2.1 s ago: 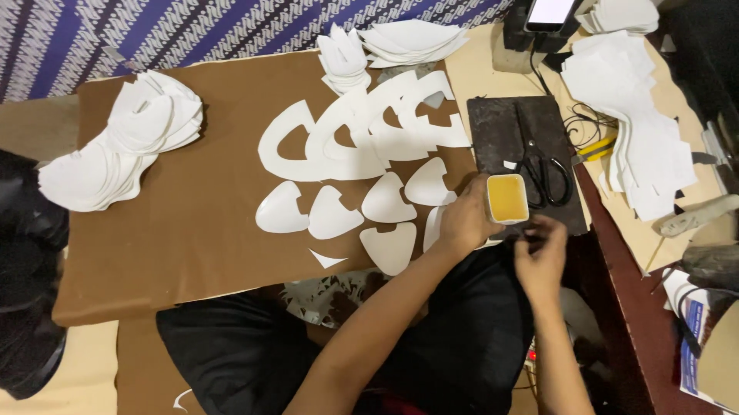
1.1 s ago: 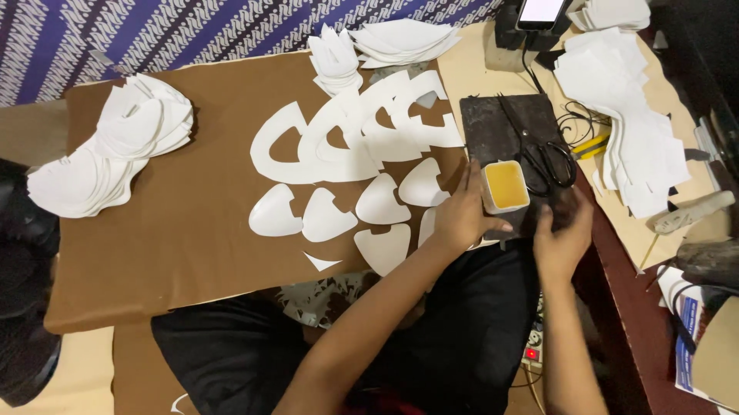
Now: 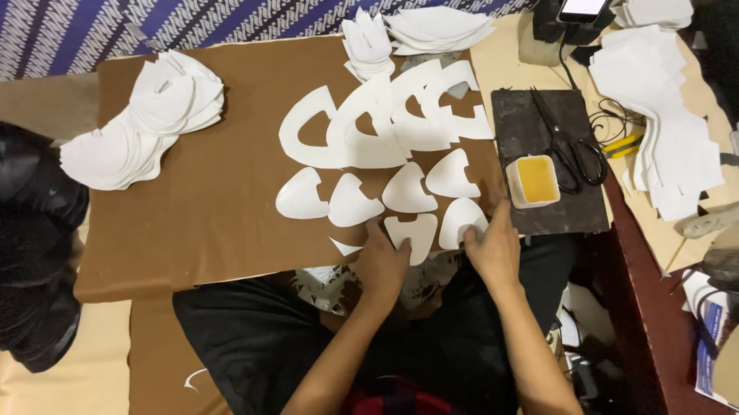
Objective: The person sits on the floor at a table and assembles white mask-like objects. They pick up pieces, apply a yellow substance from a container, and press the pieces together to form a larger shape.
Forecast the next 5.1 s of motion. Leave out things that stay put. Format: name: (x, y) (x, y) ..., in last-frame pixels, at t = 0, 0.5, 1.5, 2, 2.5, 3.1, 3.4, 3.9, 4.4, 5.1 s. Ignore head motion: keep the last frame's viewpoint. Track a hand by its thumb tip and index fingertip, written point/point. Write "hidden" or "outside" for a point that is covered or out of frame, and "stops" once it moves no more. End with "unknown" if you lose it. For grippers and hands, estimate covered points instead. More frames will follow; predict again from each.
white notched rounded triangle piece: (300, 195) (300, 195) (300, 195) (300, 195) (300, 195) (300, 195) (300, 195) (300, 195) (343, 194) (357, 201)
white notched rounded triangle piece: (351, 202) (351, 202) (351, 202) (351, 202) (351, 202) (354, 196) (353, 193) (348, 190) (395, 187) (448, 96)
white notched rounded triangle piece: (406, 190) (406, 190) (406, 190) (406, 190) (404, 180) (405, 188) (407, 182) (478, 88) (484, 87) (484, 87)
white notched rounded triangle piece: (450, 175) (450, 175) (511, 103) (537, 91) stops
white notched rounded triangle piece: (412, 235) (397, 236) (413, 236) (437, 212) (467, 148) (476, 142) stops
white notched rounded triangle piece: (462, 221) (519, 117) (529, 123) stops
left hand: (408, 236)/(376, 220) (391, 232)/(379, 219) (402, 233)/(390, 222) (431, 202)/(410, 198) (436, 194)/(419, 175) (379, 229)/(359, 195) (362, 228)/(363, 206) (360, 209)/(362, 194) (412, 221)/(402, 191) (350, 196)/(338, 194)
right hand: (468, 230)/(498, 201) (537, 112)/(563, 83) (534, 102)/(553, 60) (552, 95)/(589, 60) (478, 156)/(481, 117) (405, 202)/(435, 152) (417, 192)/(439, 153) (486, 94)/(520, 45) (398, 185)/(408, 148) (452, 96)/(475, 47)

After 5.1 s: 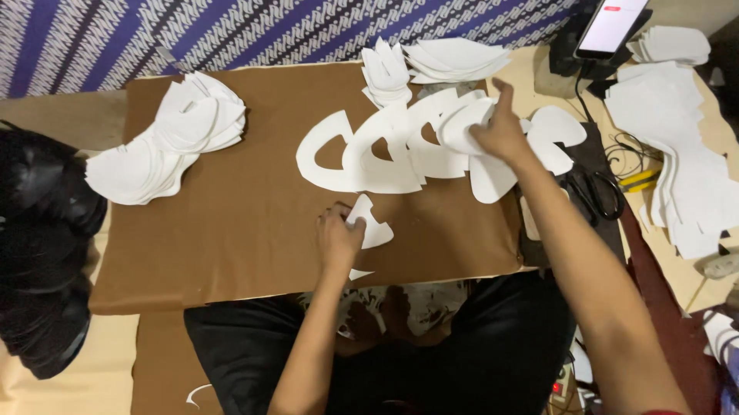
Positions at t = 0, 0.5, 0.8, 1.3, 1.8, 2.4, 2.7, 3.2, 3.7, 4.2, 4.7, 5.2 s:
white notched rounded triangle piece: (369, 225) (370, 227) (388, 225) (383, 233) (376, 239) (377, 240) (377, 240) (377, 240) (377, 240) (382, 241) (407, 243) (400, 246)
white U-shaped cutout piece: (321, 156) (321, 156) (321, 156) (321, 156) (322, 146) (329, 154) (369, 147) (364, 138) (314, 94) (460, 216) (486, 218) (448, 212)
white U-shaped cutout piece: (375, 153) (375, 153) (375, 153) (375, 153) (375, 153) (375, 153) (398, 152) (385, 149) (365, 160) stops
left hand: (363, 221)/(351, 217) (368, 230)/(358, 221) (381, 232)/(376, 219) (378, 242)/(366, 226) (335, 188)/(338, 171) (366, 158)/(354, 145) (379, 135)/(369, 123) (353, 123)/(359, 121) (312, 96)/(324, 90) (384, 257)/(371, 216) (414, 240)/(417, 221) (383, 240)/(379, 240)
right hand: (469, 127)/(493, 81) (447, 132)/(480, 95) (381, 228)/(407, 191) (394, 234)/(411, 196) (386, 230)/(407, 195) (418, 213)/(441, 194) (420, 191)/(440, 178) (394, 167)/(416, 133) (397, 156)/(422, 129) (453, 218)/(500, 177) (484, 215)/(551, 168) (447, 206)/(501, 149)

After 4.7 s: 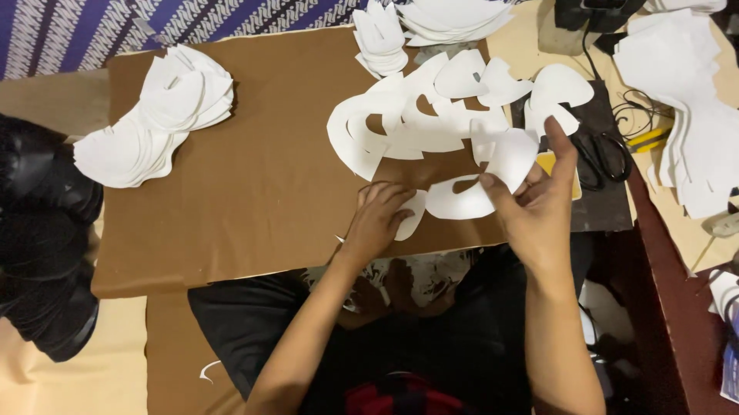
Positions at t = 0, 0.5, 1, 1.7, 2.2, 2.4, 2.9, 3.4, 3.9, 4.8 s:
white notched rounded triangle piece: (408, 216) (400, 219) (392, 205) (404, 212) stops
white U-shaped cutout piece: (487, 182) (447, 178) (428, 184) (409, 237) (414, 242) (413, 238) (410, 230) (409, 228) stops
left hand: (414, 211)/(416, 192) (382, 212)/(378, 213) (346, 196)/(403, 211) (397, 238)/(395, 217) (406, 252)/(393, 233) (403, 246)/(390, 230) (393, 235)/(383, 228) (390, 235)/(377, 232) (390, 234)/(377, 231) (390, 230)/(369, 222)
right hand: (485, 180)/(555, 125) (446, 172)/(502, 106) (431, 180)/(482, 110) (462, 218)/(443, 213) (433, 249)/(441, 223) (433, 239)/(439, 215) (423, 233)/(428, 219) (423, 228)/(427, 216) (420, 223)/(430, 212) (419, 225)/(434, 205)

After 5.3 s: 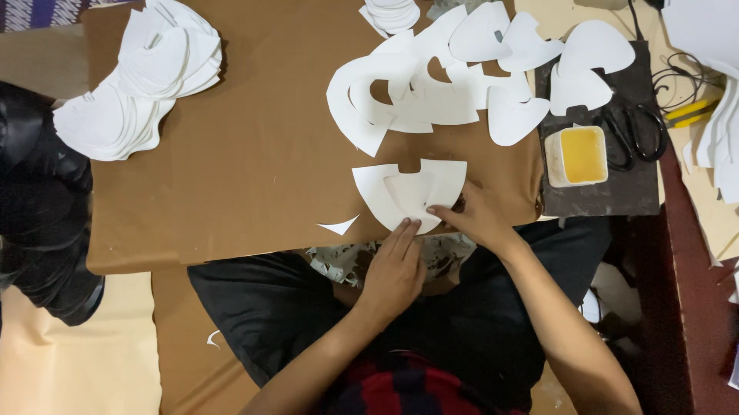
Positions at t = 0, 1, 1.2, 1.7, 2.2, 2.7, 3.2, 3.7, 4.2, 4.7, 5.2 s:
left hand: (419, 257)/(421, 239) (423, 245)/(425, 216) (426, 237)/(426, 210) (429, 228)/(427, 205) (444, 220)/(431, 193) (448, 214)/(432, 185) (448, 215)/(433, 188) (447, 212)/(436, 185) (445, 207)/(435, 183) (405, 203)/(419, 191) (409, 199)/(420, 189)
right hand: (425, 202)/(437, 188) (443, 203)/(447, 186) (433, 200)/(442, 183) (442, 186)/(447, 170) (447, 178)/(447, 170) (435, 172)/(437, 167) (435, 170)/(438, 153) (421, 161)/(447, 157) (425, 163)/(448, 161) (436, 181)/(452, 180) (421, 212)/(441, 210)

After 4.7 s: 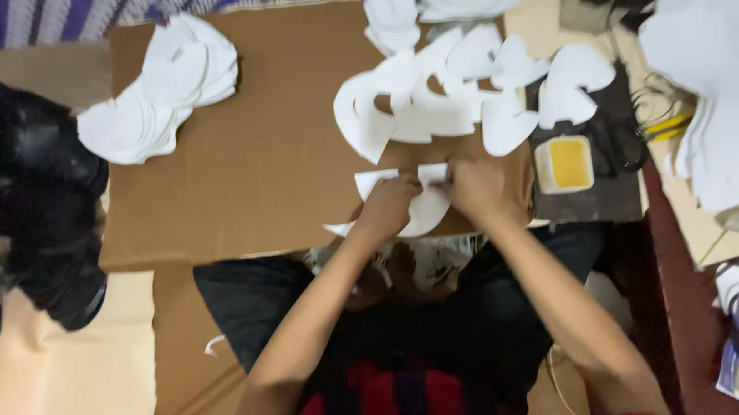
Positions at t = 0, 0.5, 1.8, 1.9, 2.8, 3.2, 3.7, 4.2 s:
left hand: (405, 206)/(419, 195) (409, 202)/(420, 193) (420, 258)/(410, 227) (423, 260)/(411, 227) (429, 243)/(428, 218) (434, 236)/(426, 217) (431, 239)/(427, 219) (459, 275)/(447, 265)
right hand: (435, 185)/(450, 184) (421, 213)/(440, 212) (425, 206)/(446, 206) (425, 206)/(443, 203) (436, 220)/(430, 186) (444, 214)/(431, 175) (439, 205)/(420, 172) (427, 190)/(435, 169)

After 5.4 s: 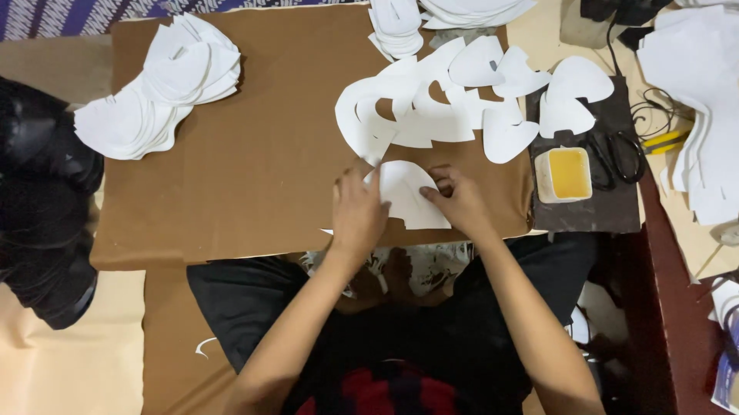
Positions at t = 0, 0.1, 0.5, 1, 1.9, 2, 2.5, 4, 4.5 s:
left hand: (390, 207)/(383, 171) (405, 219)/(411, 196) (411, 223)/(410, 195) (419, 230)/(405, 205) (390, 203)/(399, 178) (389, 203)/(399, 178) (391, 208)/(407, 184) (406, 211)/(410, 187) (402, 213)/(418, 208)
right hand: (420, 192)/(431, 173) (419, 189)/(427, 175) (418, 178)/(418, 166) (418, 174)/(417, 167) (420, 188)/(422, 173) (422, 192)/(428, 174) (422, 203)/(435, 174) (437, 211)/(440, 206) (430, 234)/(433, 207)

